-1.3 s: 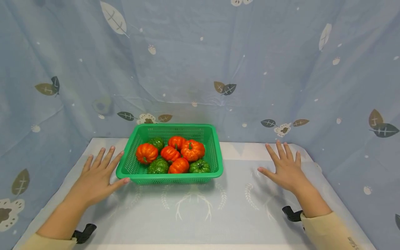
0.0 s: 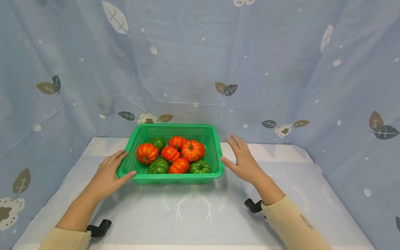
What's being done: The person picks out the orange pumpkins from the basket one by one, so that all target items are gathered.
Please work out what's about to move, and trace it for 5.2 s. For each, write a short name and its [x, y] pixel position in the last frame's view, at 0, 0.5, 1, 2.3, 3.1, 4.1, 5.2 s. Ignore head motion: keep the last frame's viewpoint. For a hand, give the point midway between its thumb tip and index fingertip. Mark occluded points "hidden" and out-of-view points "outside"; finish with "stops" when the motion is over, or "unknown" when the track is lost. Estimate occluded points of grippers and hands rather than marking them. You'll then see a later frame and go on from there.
orange pumpkin: [192, 151] [192, 151] [192, 151] [193, 149] [224, 144] [233, 153] [236, 153]
right hand: [221, 148] [205, 144] [194, 144] [192, 146] [227, 142] [235, 149] [238, 149]

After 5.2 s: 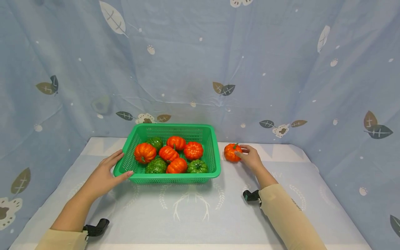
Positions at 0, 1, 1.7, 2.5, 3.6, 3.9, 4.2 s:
orange pumpkin: [177, 166] [177, 166] [177, 166] [177, 166] [177, 165] [180, 162] [190, 155]
right hand: [236, 149] [223, 144] [192, 151] [175, 160] [174, 162] [178, 157] [189, 149]

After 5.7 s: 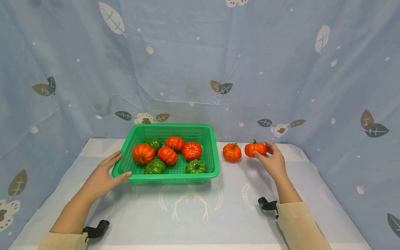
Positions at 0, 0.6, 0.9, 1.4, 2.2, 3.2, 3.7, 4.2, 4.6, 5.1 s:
right hand: [258, 147] [256, 150] [255, 151] [254, 152] [255, 152] [224, 145] [199, 143] [188, 143] [188, 143] [187, 147]

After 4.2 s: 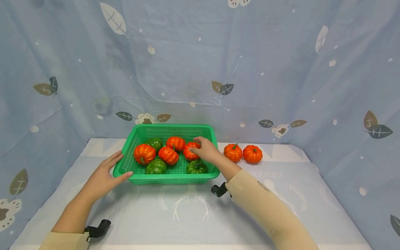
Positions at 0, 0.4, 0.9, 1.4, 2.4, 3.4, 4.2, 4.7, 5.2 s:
orange pumpkin: [192, 151] [193, 151] [193, 151] [192, 151] [205, 142] [260, 145] [278, 152] [274, 154] [272, 157]
right hand: [189, 143] [189, 143] [188, 147] [187, 147] [203, 137] [260, 142] [279, 151] [276, 155] [277, 157]

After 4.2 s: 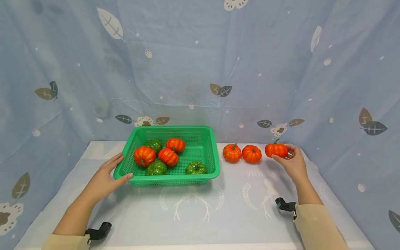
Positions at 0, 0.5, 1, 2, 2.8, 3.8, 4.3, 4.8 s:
right hand: [278, 150] [275, 154] [276, 156] [275, 154] [277, 147] [229, 141] [200, 142] [177, 148]

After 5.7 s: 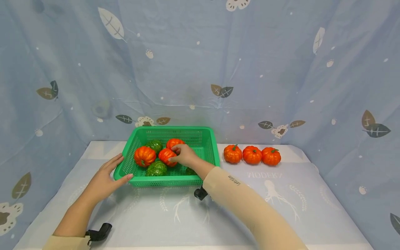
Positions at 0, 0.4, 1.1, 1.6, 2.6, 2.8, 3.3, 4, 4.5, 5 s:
orange pumpkin: [168, 157] [168, 157] [175, 151] [202, 148] [238, 165] [239, 168] [238, 170] stops
right hand: [167, 155] [167, 154] [175, 147] [202, 146] [238, 165] [239, 168] stops

